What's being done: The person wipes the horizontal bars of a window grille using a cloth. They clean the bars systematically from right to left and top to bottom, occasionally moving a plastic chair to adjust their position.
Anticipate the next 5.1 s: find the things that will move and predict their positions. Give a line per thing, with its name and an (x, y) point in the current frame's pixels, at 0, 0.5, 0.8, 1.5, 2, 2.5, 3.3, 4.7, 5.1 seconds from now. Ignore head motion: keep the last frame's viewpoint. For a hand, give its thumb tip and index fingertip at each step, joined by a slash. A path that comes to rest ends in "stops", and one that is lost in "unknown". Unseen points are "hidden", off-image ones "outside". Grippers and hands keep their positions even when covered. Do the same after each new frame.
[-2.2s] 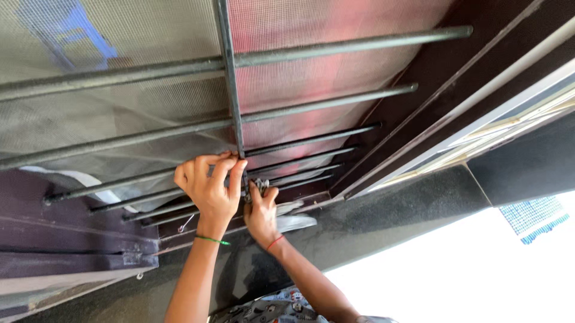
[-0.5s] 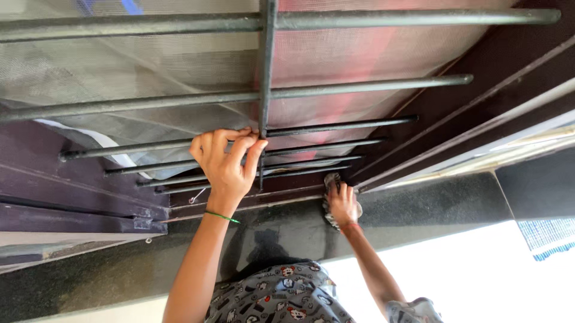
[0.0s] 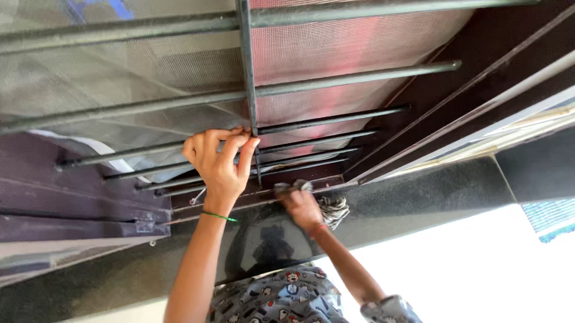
grey checked cloth: (319, 203) (342, 217) (285, 215) (268, 211) (262, 225) (271, 215) (238, 224) (210, 196) (228, 208)
left hand: (259, 140)/(247, 144) (259, 140)/(248, 142) (221, 156)/(212, 136) (168, 160)/(156, 142) (171, 161)/(158, 147) (170, 162)/(158, 146) (160, 167)/(157, 146) (187, 214)/(180, 211) (253, 208)/(249, 201)
right hand: (295, 205)/(290, 193) (324, 208)/(329, 196) (259, 210)/(259, 193) (246, 200)/(250, 196) (257, 205)/(257, 190) (257, 195)/(263, 193) (205, 218)/(196, 210) (191, 199)/(186, 185) (252, 202)/(245, 173)

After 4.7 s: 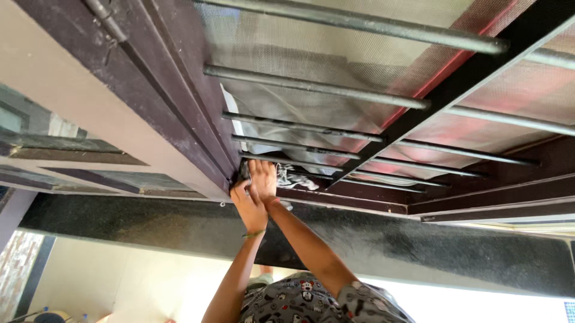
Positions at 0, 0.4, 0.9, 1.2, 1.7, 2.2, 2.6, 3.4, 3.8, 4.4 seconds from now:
grey checked cloth: (272, 176) (281, 193) (284, 191) (259, 186) (268, 189) (285, 191) (269, 185) (275, 183) (271, 189) (260, 196)
left hand: (251, 186)/(247, 180) (303, 199)/(301, 191) (272, 181)/(266, 175) (249, 181)/(249, 161) (290, 182)/(287, 167) (280, 176)/(280, 172) (281, 172)/(285, 166) (268, 181)/(267, 163) (281, 182)/(294, 161) (269, 182)/(267, 171)
right hand: (252, 174)/(252, 159) (305, 193)/(308, 164) (301, 180)/(304, 178) (260, 182)/(262, 162) (293, 182)/(295, 166) (284, 187)/(287, 169) (281, 183)/(284, 170) (291, 187)/(287, 166) (296, 189)/(308, 167) (277, 189)/(275, 169)

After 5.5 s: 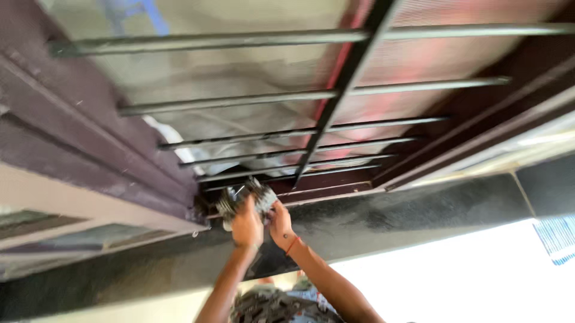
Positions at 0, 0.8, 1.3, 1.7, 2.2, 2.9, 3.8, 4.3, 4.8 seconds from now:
grey checked cloth: (245, 200) outside outside outside outside outside outside outside outside
left hand: (255, 213)/(251, 198) outside/(355, 307) outside outside outside outside outside outside outside
right hand: (273, 200)/(267, 200) outside/(363, 318) outside outside outside outside outside outside outside

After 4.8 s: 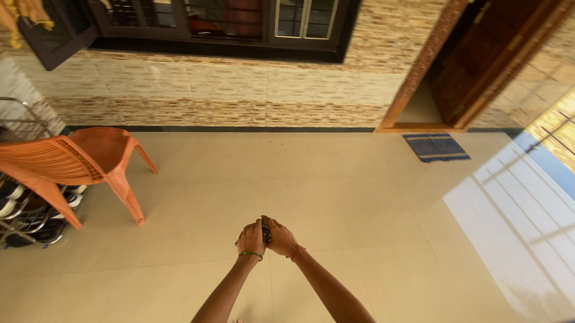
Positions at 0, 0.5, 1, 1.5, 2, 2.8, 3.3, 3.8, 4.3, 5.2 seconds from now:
grey checked cloth: (265, 233) (220, 186) (210, 129) (208, 73) outside (164, 32) outside (178, 35) (167, 30) (199, 2)
left hand: (260, 240)/(259, 224) (215, 187)/(218, 175) (217, 132)/(201, 126) (200, 65)/(203, 75) (171, 44)/(179, 48) (196, 63)/(189, 46) (201, 55)/(195, 42) (180, 61)/(187, 51) (197, 56)/(190, 48) outside
right hand: (263, 243)/(263, 216) (217, 189)/(219, 174) (216, 121)/(216, 114) (206, 68)/(214, 64) (176, 2)/outside (158, 34)/(161, 23) outside (174, 36)/(175, 34) (175, 30)/(177, 30) (200, 1)/outside

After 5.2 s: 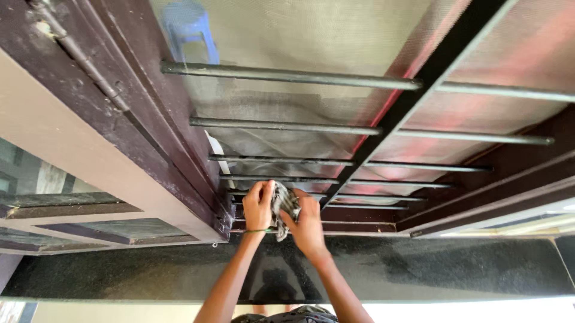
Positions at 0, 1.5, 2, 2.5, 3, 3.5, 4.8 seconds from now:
grey checked cloth: (283, 206) (303, 198) (270, 208) (308, 212) (257, 214) (264, 213) (276, 200)
left hand: (272, 185)/(271, 188) (325, 201)/(321, 195) (277, 210)/(273, 202) (331, 204)/(327, 200) (261, 208)/(261, 196) (279, 215)/(272, 195) (299, 201)/(302, 178)
right hand: (288, 210)/(297, 197) (320, 226)/(329, 205) (272, 246)/(283, 220) (298, 241)/(325, 225) (284, 237)/(303, 212) (285, 217)/(283, 197) (311, 201)/(314, 178)

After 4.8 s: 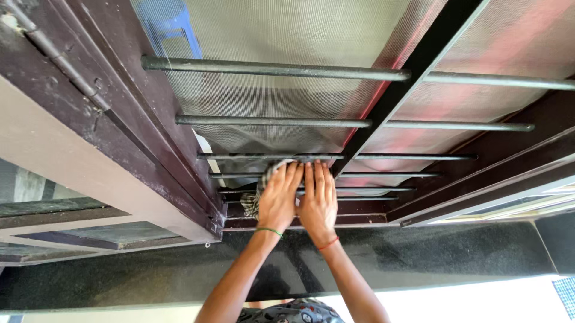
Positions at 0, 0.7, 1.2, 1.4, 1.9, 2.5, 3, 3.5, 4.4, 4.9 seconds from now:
grey checked cloth: (270, 186) (276, 193) (268, 189) (238, 181) (269, 191) (238, 175) (385, 190) (381, 177) (353, 178) (384, 208)
left hand: (293, 188)/(298, 164) (324, 183)/(330, 161) (294, 178)/(296, 173) (254, 177)/(252, 161) (318, 183)/(322, 165) (255, 179)/(257, 166) (313, 195)/(311, 172) (317, 193)/(309, 172) (313, 196)/(308, 172) (314, 191)/(309, 172)
right hand: (306, 188)/(309, 165) (328, 195)/(336, 173) (306, 187)/(308, 160) (260, 188)/(264, 159) (314, 198)/(324, 174) (258, 200)/(266, 177) (381, 152)/(421, 143) (360, 154)/(381, 155) (368, 142)/(382, 137) (426, 171)/(444, 160)

